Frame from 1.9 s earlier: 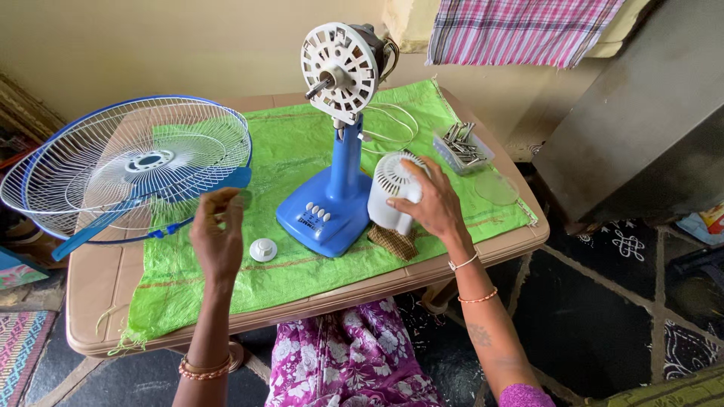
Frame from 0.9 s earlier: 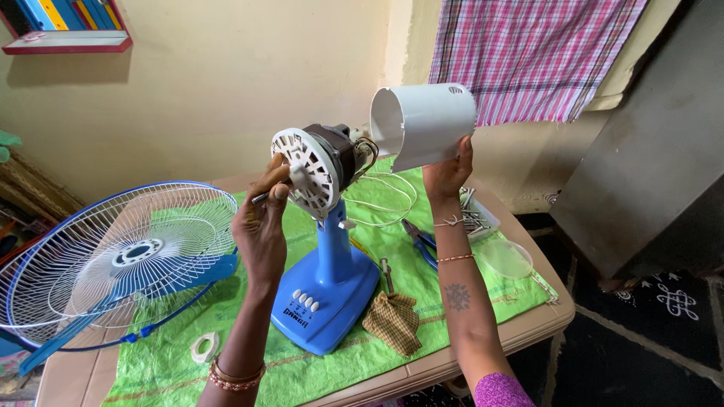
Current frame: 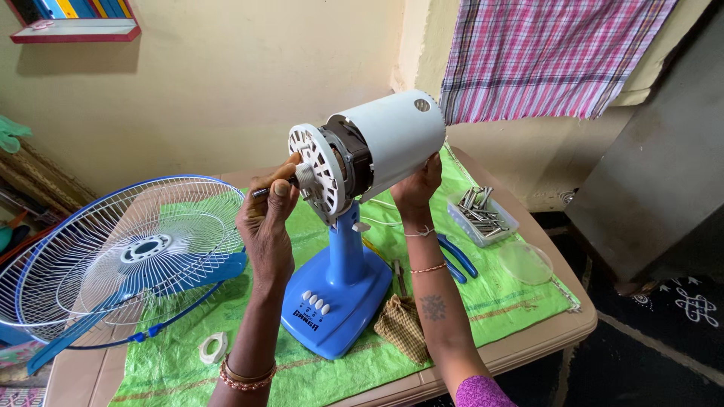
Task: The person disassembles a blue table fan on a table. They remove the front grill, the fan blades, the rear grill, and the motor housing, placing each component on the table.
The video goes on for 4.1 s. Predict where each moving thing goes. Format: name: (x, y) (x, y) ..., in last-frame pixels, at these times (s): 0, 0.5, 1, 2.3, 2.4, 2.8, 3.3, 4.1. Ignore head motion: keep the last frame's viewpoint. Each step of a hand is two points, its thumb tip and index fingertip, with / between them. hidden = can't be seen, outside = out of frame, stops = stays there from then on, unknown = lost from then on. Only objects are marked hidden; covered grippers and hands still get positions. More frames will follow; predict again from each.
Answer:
white plastic motor housing: (393, 138) (373, 144) (376, 144) (342, 125) (335, 128) (328, 123) (320, 119) (334, 116)
blue table fan body with motor: (345, 249) (341, 250) (341, 249) (338, 256) (335, 257) (331, 256) (334, 254) (337, 251)
left hand: (281, 183)/(289, 168) (279, 183)/(290, 170) (285, 185)/(291, 171) (317, 216)/(304, 192) (279, 216)/(256, 186) (259, 124)/(316, 99) (284, 188)/(292, 107) (293, 177)/(289, 154)
right hand: (437, 154)/(416, 136) (423, 160)/(405, 144) (424, 159)/(406, 142) (380, 160)/(386, 124) (372, 178)/(385, 122) (349, 197)/(375, 110) (359, 193)/(367, 105) (387, 115)/(359, 102)

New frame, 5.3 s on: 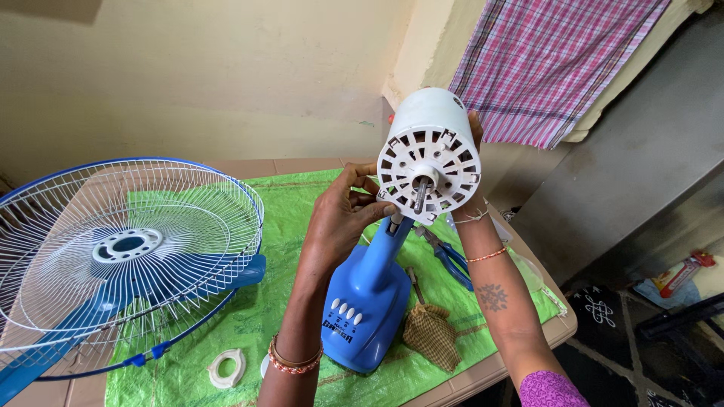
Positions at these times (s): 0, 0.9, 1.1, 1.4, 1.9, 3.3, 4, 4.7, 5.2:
white plastic motor housing: (432, 118) (435, 123) (437, 122) (438, 130) (437, 135) (453, 159) (457, 156) (456, 144) (447, 134)
blue table fan body with motor: (378, 258) (381, 260) (381, 258) (383, 260) (387, 260) (400, 259) (397, 266) (399, 273) (396, 269)
left hand: (395, 208)/(382, 169) (388, 210)/(383, 185) (387, 210)/(382, 193) (382, 209)/(376, 193) (377, 211)/(370, 197) (448, 226)/(372, 144) (447, 225)/(377, 146) (424, 239)/(374, 146) (384, 175)/(386, 143)
right hand: (412, 146)/(400, 106) (435, 136)/(445, 104) (427, 174)/(444, 147) (413, 215)/(464, 152) (412, 189)/(477, 146) (493, 188)/(458, 160) (491, 174)/(470, 157) (482, 220)/(492, 156) (460, 221)/(485, 142)

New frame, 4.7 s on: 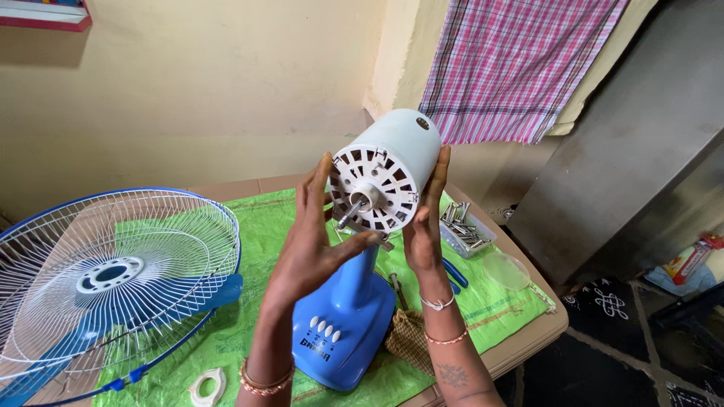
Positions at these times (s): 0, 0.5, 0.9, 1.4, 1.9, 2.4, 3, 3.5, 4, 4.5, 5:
white plastic motor housing: (400, 142) (392, 134) (358, 138) (355, 143) (353, 143) (361, 145) (374, 151) (370, 148) (368, 146) stops
blue table fan body with motor: (358, 275) (355, 270) (350, 282) (352, 294) (349, 292) (357, 293) (374, 298) (370, 292) (369, 293) (367, 298) (369, 307)
left hand: (379, 239)/(322, 153) (331, 180)/(337, 148) (358, 211)/(326, 159) (348, 245)/(305, 137) (345, 224)/(313, 138) (347, 222)/(316, 139) (354, 222)/(322, 137) (349, 218)/(322, 140) (346, 216)/(318, 138) (348, 220)/(310, 138) (350, 221)/(309, 136)
right hand: (427, 216)/(445, 150) (406, 218)/(437, 137) (423, 210)/(396, 180) (414, 216)/(388, 183) (411, 223)/(395, 176) (415, 237)/(401, 164) (378, 252)/(386, 202) (372, 248)/(386, 207) (373, 247)/(386, 209) (370, 241)/(380, 205) (365, 258)/(375, 212)

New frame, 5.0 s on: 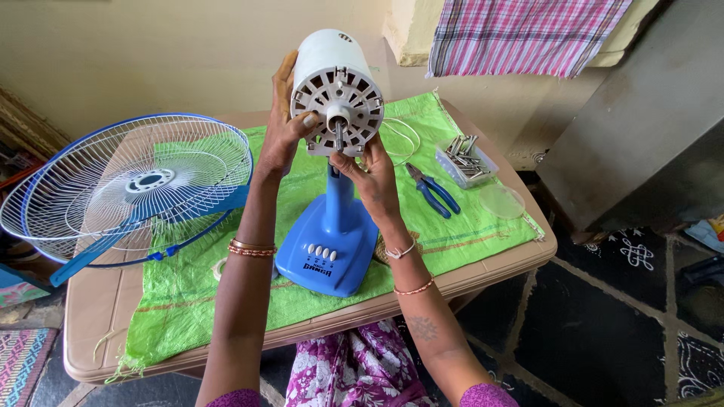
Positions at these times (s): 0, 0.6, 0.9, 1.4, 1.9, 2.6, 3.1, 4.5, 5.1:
white plastic motor housing: (333, 55) (325, 56) (330, 52) (342, 54) (336, 52) (332, 55) (348, 60) (369, 81) (367, 82)
left hand: (314, 118)/(292, 52) (311, 120)/(289, 55) (317, 121)/(292, 51) (321, 99)/(318, 50) (329, 99)/(323, 58) (323, 107)/(307, 60) (309, 103)/(299, 68) (355, 82)/(351, 45) (368, 83)/(364, 55)
right hand: (334, 156)/(348, 122) (318, 151)/(340, 125) (326, 153)/(347, 123) (350, 117)/(365, 56) (353, 108)/(360, 61) (359, 112)/(373, 57) (344, 125)/(373, 60) (356, 160)/(412, 62) (342, 138)/(397, 74)

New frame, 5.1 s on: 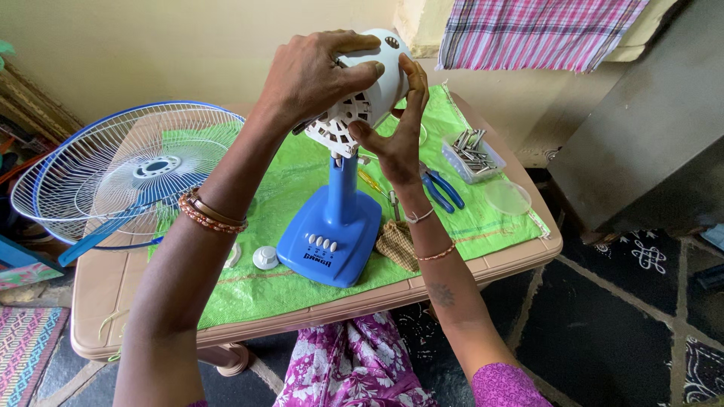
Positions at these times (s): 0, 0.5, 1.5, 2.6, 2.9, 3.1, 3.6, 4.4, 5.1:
white plastic motor housing: (373, 70) (373, 69) (355, 29) stops
blue table fan body with motor: (342, 192) (339, 191) (340, 190) (335, 162) (331, 166) (331, 174) (338, 164) (339, 164) (332, 165)
white wire rear grill: (156, 167) (156, 167) (156, 167) (156, 167) (156, 167) (156, 167) (156, 167) (150, 168) (71, 118)
left hand: (375, 72)/(371, 44) (314, 82)/(322, 47) (302, 126)/(282, 94) (337, 106)/(332, 101) (354, 105)/(326, 114) (343, 109)/(325, 107) (224, 209)/(194, 161) (168, 213)/(156, 209) (155, 288)/(160, 291)
right hand: (347, 127)/(404, 63) (367, 154)/(424, 52) (385, 157)/(431, 100) (320, 173)/(345, 141) (323, 178)/(351, 147) (326, 181)/(357, 149) (326, 191)/(351, 160) (326, 193)/(349, 161) (377, 178)/(393, 145)

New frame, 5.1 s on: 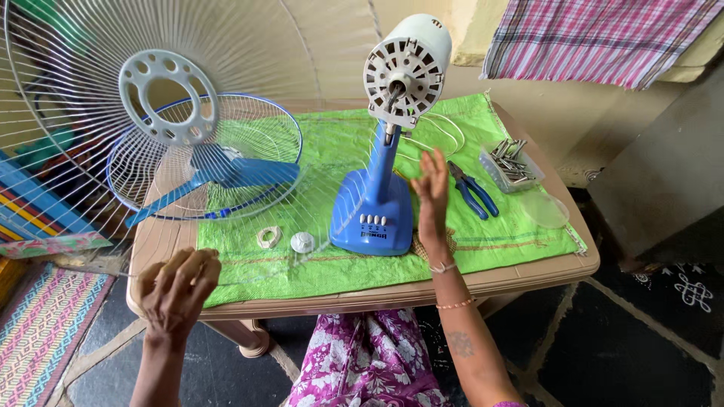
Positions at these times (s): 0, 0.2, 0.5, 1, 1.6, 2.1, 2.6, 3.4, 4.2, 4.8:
white wire rear grill: (167, 97) (246, 106) (332, 139) (378, 133) (384, 115) (397, 88) (397, 88) (400, 84) stops
left hand: (211, 255)/(216, 258) (223, 253)/(232, 259) (246, 254)/(257, 258) (228, 221)/(206, 200) (262, 167)/(243, 138) (278, 144)/(263, 115) (284, 141)/(269, 113) (286, 135)/(273, 106) (294, 134)/(286, 111) (296, 156)/(295, 143)
right hand: (422, 176)/(438, 149) (530, 206)/(531, 130) (506, 149)/(524, 103) (564, 178)/(574, 137) (585, 112)/(597, 70) (592, 78)/(609, 38) (581, 76)/(593, 41) (589, 69)/(600, 32) (577, 68)/(597, 29) (558, 135)/(576, 94)

